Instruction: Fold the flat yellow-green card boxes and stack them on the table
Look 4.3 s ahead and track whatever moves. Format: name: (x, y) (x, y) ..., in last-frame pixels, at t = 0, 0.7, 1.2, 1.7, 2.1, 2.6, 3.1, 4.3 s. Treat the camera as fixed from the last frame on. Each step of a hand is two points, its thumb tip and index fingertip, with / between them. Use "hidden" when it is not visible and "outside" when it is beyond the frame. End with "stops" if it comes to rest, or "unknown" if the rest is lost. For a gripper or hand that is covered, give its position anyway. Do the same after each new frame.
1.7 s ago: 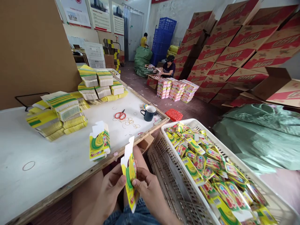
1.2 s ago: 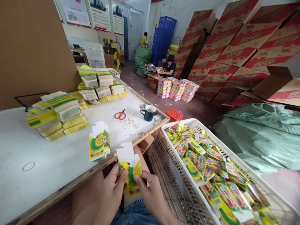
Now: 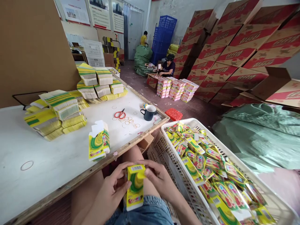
yellow-green card box: (135, 186) (142, 188) hidden hidden hidden hidden hidden hidden
yellow-green card box: (98, 141) (98, 141) (98, 140) (133, 168) (128, 182) (128, 174) (137, 171) (142, 185)
left hand: (132, 181)/(134, 166) (140, 180)/(140, 163) (100, 152)/(101, 150) (124, 185)/(123, 163) (121, 190)/(135, 164) (130, 172)/(132, 161) (133, 175)/(130, 161) (139, 178)/(141, 164)
right hand: (144, 169)/(136, 167) (141, 169)/(136, 164) (156, 160)/(154, 161) (134, 168)/(134, 165) (131, 175)/(128, 176) (133, 176)/(128, 188) (144, 171)/(144, 161) (146, 175)/(143, 167)

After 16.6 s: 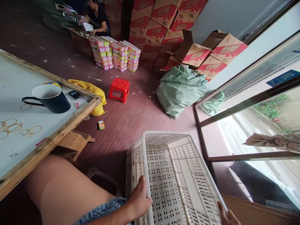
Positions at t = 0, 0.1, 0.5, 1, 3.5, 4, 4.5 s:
white perforated plastic crate: (178, 184) (179, 186) (173, 178) (169, 168) (172, 167) (168, 168) (149, 152)
left hand: (150, 201)/(151, 183) (149, 200)/(150, 185) (147, 191)/(146, 182) (151, 197)/(144, 175) (159, 189)/(153, 174) (147, 180)/(144, 174) unknown

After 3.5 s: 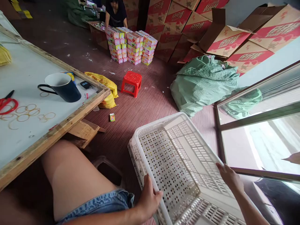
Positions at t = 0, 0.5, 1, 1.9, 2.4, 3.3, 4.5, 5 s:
white perforated plastic crate: (180, 172) (175, 172) (154, 151) (113, 164) stops
left hand: (162, 193)/(158, 175) (149, 181)/(147, 173) unknown

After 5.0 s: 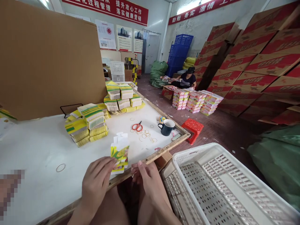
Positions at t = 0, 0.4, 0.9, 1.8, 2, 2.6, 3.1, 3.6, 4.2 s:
yellow-green card box: (120, 154) (154, 177) (171, 195) (169, 204) (170, 209) (169, 211) (170, 206) (174, 208) (201, 191)
left hand: (114, 168)/(121, 163) (154, 208)/(149, 178) (171, 190)/(173, 184) (164, 205)/(162, 188) (166, 212)/(162, 193) (167, 205)/(169, 188) (169, 199)/(170, 181) (172, 199)/(171, 184) (120, 166)/(121, 164)
right hand: (139, 162)/(133, 170) (162, 179)/(159, 189) (179, 190)/(176, 185) (177, 201)/(172, 189) (174, 198)/(170, 204) (173, 207)/(169, 191) (173, 199)/(168, 186) (177, 190)/(169, 182) (192, 180)/(189, 177)

